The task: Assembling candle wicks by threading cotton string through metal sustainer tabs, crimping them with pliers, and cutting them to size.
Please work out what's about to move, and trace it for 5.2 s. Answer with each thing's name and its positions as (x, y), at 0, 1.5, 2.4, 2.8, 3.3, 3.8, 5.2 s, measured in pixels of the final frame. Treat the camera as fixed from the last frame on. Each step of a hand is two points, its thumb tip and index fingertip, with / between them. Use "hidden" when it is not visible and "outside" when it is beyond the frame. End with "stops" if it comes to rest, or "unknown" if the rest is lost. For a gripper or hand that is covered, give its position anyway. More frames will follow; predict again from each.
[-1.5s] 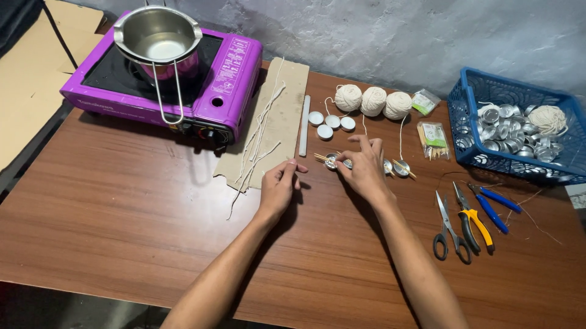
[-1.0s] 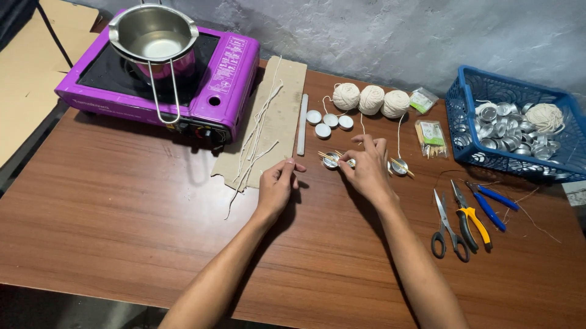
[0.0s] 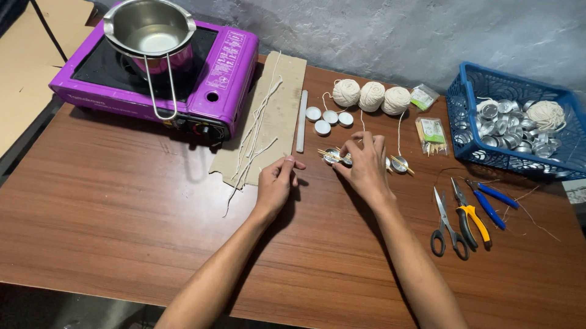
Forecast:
left hand: (291, 159)/(306, 167) (296, 163)/(307, 173) (298, 163)/(309, 173) (298, 164)/(309, 174) (298, 164)/(309, 174) (297, 164)/(307, 175) (306, 176)/(308, 171)
right hand: (337, 166)/(346, 158) (372, 209)/(390, 225) (369, 211)/(382, 223) (368, 211)/(381, 221) (367, 213)/(380, 221) stops

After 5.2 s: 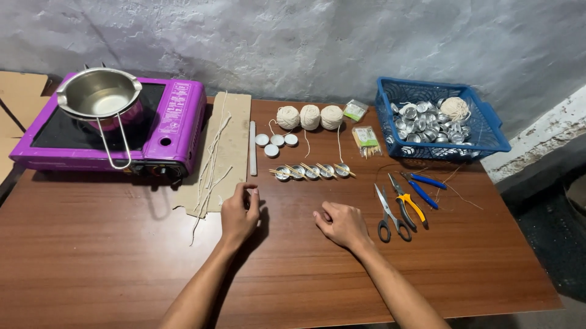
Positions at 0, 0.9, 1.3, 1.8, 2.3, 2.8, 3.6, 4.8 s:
black-handled scissors: (388, 214) (388, 214) (388, 214) (383, 210) (372, 222) (310, 228) (303, 234) (305, 239)
long waxed cotton string: (204, 198) (201, 201) (202, 199) (198, 198) (253, 211) (262, 218) (266, 226) (267, 230)
left hand: (257, 193)/(259, 189) (215, 185)/(216, 187) (215, 190)/(222, 184) (215, 185)/(217, 186) (270, 197)/(269, 197) (279, 204)/(281, 208) (290, 213)/(291, 216) (293, 216)/(293, 220)
right hand: (315, 215)/(329, 220) (363, 219)/(368, 217) (384, 229)/(398, 223) (383, 229)/(399, 229) (379, 238)/(369, 232) (306, 245)/(309, 249) (298, 250)/(311, 252) (299, 251)/(314, 260)

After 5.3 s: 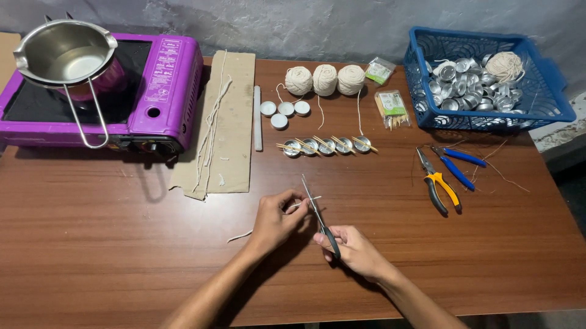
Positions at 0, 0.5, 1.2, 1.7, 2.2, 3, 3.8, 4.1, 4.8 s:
black-handled scissors: (322, 225) (327, 223) (412, 213) (414, 210) (409, 207) stops
long waxed cotton string: (277, 217) (267, 216) (196, 180) (201, 178) stops
left hand: (309, 202)/(309, 207) (300, 193)/(300, 197) (219, 169)/(228, 145) (267, 177)/(267, 162) (268, 180)/(264, 167) (269, 180)/(268, 168) (268, 181)/(268, 175) stops
right hand: (315, 237)/(329, 251) (320, 234)/(328, 246) (406, 231)/(432, 234) (406, 230)/(428, 234) (408, 232)/(428, 223) (399, 131)/(396, 125) (395, 125)/(398, 125) stops

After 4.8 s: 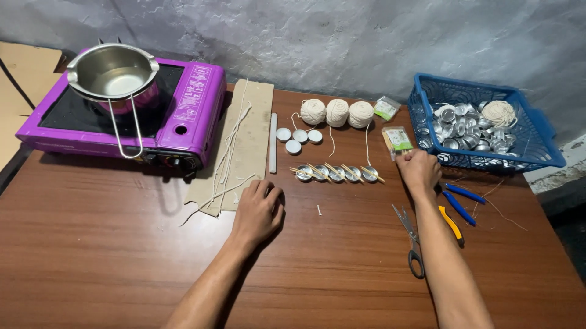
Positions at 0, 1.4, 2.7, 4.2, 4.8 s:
pair of wooden toothpicks: (400, 155) (338, 232) (331, 236) (329, 229) (329, 229)
left hand: (278, 204)/(279, 196) (321, 230)/(321, 219) (324, 240)/(324, 230) (320, 234)/(322, 231) (319, 232)/(322, 231)
right hand: (402, 158)/(403, 159) (351, 235)/(353, 237) (342, 240)/(340, 240) (340, 228)/(337, 226) (339, 229)/(335, 225)

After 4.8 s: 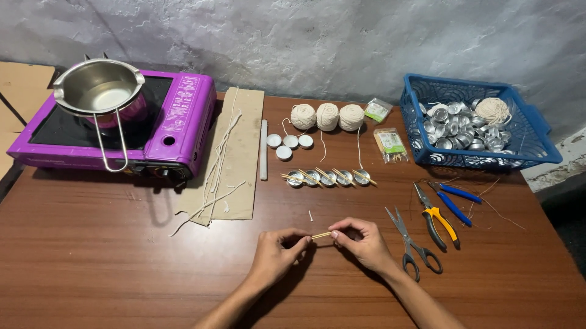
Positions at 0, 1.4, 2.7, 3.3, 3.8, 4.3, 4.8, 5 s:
short cut wick piece: (310, 216) (310, 216) (331, 209) (318, 215) (314, 219) (314, 227) (314, 236) (313, 237)
pair of wooden toothpicks: (321, 236) (318, 233) (310, 216) (311, 219) (312, 220) (307, 230) (308, 238) (308, 240)
left hand: (311, 239)/(314, 238) (308, 236)/(309, 238) (297, 226)/(296, 228) (300, 228)/(300, 231) (301, 228)/(301, 231) (298, 232)/(299, 235) (299, 239)/(298, 242) (299, 241)/(298, 243)
right hand: (332, 235)/(328, 231) (333, 233)/(328, 228) (337, 212)/(334, 213) (325, 217)/(324, 218) (319, 220)/(318, 224) (318, 236)/(311, 219) (318, 244)/(311, 231) (318, 246)/(313, 234)

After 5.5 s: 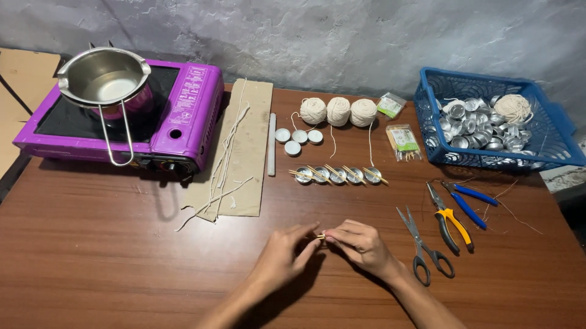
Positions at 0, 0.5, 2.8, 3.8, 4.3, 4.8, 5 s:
left hand: (318, 242)/(320, 223) (321, 244)/(320, 243) (320, 239)/(324, 239) (323, 243)/(322, 245) (322, 242)/(322, 242) (323, 243)/(321, 247) (323, 243)/(325, 244)
right hand: (329, 242)/(323, 233) (326, 243)/(321, 233) (396, 278)/(406, 287) (326, 244)/(321, 235) (326, 243)/(321, 236) (326, 242)/(322, 236) (329, 243)/(325, 225)

